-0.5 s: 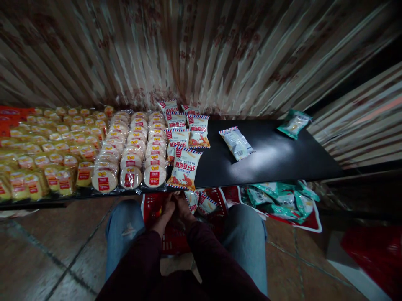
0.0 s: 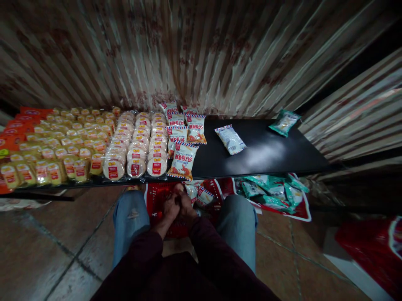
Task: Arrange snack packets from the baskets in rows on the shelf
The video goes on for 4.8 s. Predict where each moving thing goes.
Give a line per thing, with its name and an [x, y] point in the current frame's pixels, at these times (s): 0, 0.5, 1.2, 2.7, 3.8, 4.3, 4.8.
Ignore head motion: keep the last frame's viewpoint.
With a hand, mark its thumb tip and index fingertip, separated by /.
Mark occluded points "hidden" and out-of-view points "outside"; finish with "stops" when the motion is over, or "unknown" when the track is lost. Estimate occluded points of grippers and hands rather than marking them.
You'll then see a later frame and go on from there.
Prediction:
round rice cracker pack with red label: [178, 188] [176, 199] [170, 204] [181, 215] [180, 214] [174, 211] [173, 214]
left hand: [176, 202]/[180, 196] [176, 214]/[178, 201] [170, 209]/[169, 202] [166, 208]/[171, 203] [170, 208]/[167, 203] [174, 212]/[171, 206] [168, 210]/[168, 206]

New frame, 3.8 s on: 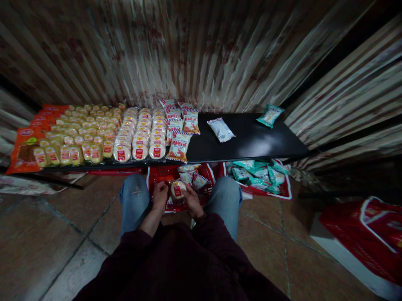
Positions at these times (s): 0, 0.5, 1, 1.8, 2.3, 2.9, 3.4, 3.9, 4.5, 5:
round rice cracker pack with red label: [178, 190] [173, 187] [172, 190] [176, 184] [168, 179] [160, 166] [157, 157] [158, 155] stops
right hand: [181, 189]/[181, 183] [174, 194]/[172, 187] [178, 193]/[175, 187] [179, 186]/[176, 184] [172, 181]/[170, 178] [166, 173]/[170, 159] [163, 168]/[163, 155] [164, 165]/[164, 152] [167, 164]/[165, 152] [170, 157]/[168, 148]

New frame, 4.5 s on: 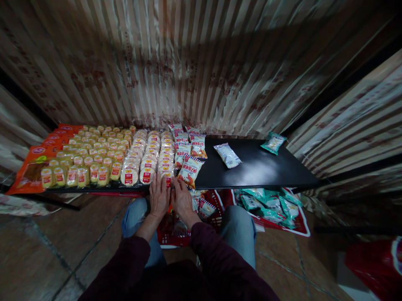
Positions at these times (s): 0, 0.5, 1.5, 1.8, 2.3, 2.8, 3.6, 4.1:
left hand: [168, 188]/[166, 176] [169, 188]/[169, 175] [172, 184]/[170, 171] [171, 182]/[169, 170] [172, 180]/[169, 168] [172, 179]/[169, 167] [173, 180]/[171, 167] [174, 183]/[171, 170]
right hand: [175, 190]/[173, 178] [178, 183]/[176, 173] [183, 183]/[181, 173] [182, 181]/[182, 172] [182, 180]/[181, 170] [182, 180]/[181, 170] [182, 181]/[181, 169] [183, 185]/[183, 173]

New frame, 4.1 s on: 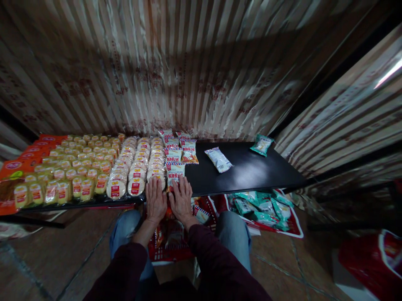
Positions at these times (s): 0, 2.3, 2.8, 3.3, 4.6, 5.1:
white and orange snack packet with striped edges: hidden [170, 232] [172, 234] [173, 229] [177, 226] [173, 226]
left hand: [164, 192]/[160, 179] [168, 236]/[167, 226] [165, 232]/[167, 224] [161, 220]/[164, 222] [162, 221]/[161, 222] [163, 220]/[165, 222]

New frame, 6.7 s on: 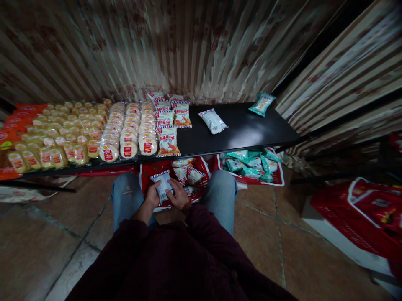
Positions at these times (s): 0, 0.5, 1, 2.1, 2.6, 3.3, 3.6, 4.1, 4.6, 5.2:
white and orange snack packet with striped edges: [163, 186] [165, 188] [167, 185] [176, 185] [179, 187] [187, 180] [189, 175] [194, 161] [195, 148] [195, 137]
left hand: [162, 182]/[165, 179] [162, 182]/[166, 180] [161, 180]/[164, 179] [170, 180]/[167, 177] [175, 178]/[173, 178] [182, 176]/[180, 173] [186, 174]/[182, 169] [189, 164]/[183, 155] [190, 158]/[186, 146] [189, 148]/[189, 137]
right hand: [168, 191]/[167, 181] [173, 188]/[170, 180] [173, 186]/[172, 179] [178, 187]/[178, 179] [184, 184]/[180, 177] [194, 174]/[188, 175] [198, 171]/[192, 169] [199, 167]/[198, 158] [201, 152]/[202, 144] [201, 141]/[202, 136]

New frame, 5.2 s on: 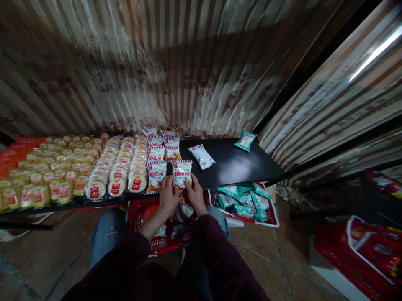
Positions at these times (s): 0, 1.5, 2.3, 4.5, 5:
white and orange snack packet with striped edges: [182, 175] [176, 160] stops
left hand: [175, 187]/[176, 175] [179, 179]/[177, 166] [178, 180]/[178, 166] [150, 226]/[148, 225] [147, 222]/[146, 223]
right hand: [187, 179]/[189, 173] [181, 164]/[183, 157] [179, 158]/[181, 153] unknown

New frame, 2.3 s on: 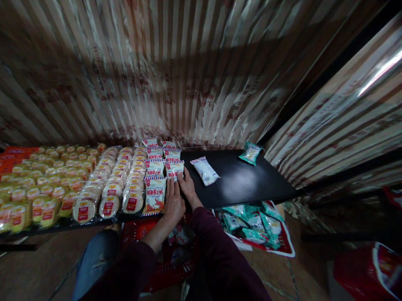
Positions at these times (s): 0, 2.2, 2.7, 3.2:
left hand: [178, 199]/[178, 182] [145, 251]/[143, 250] [142, 246]/[141, 247] unknown

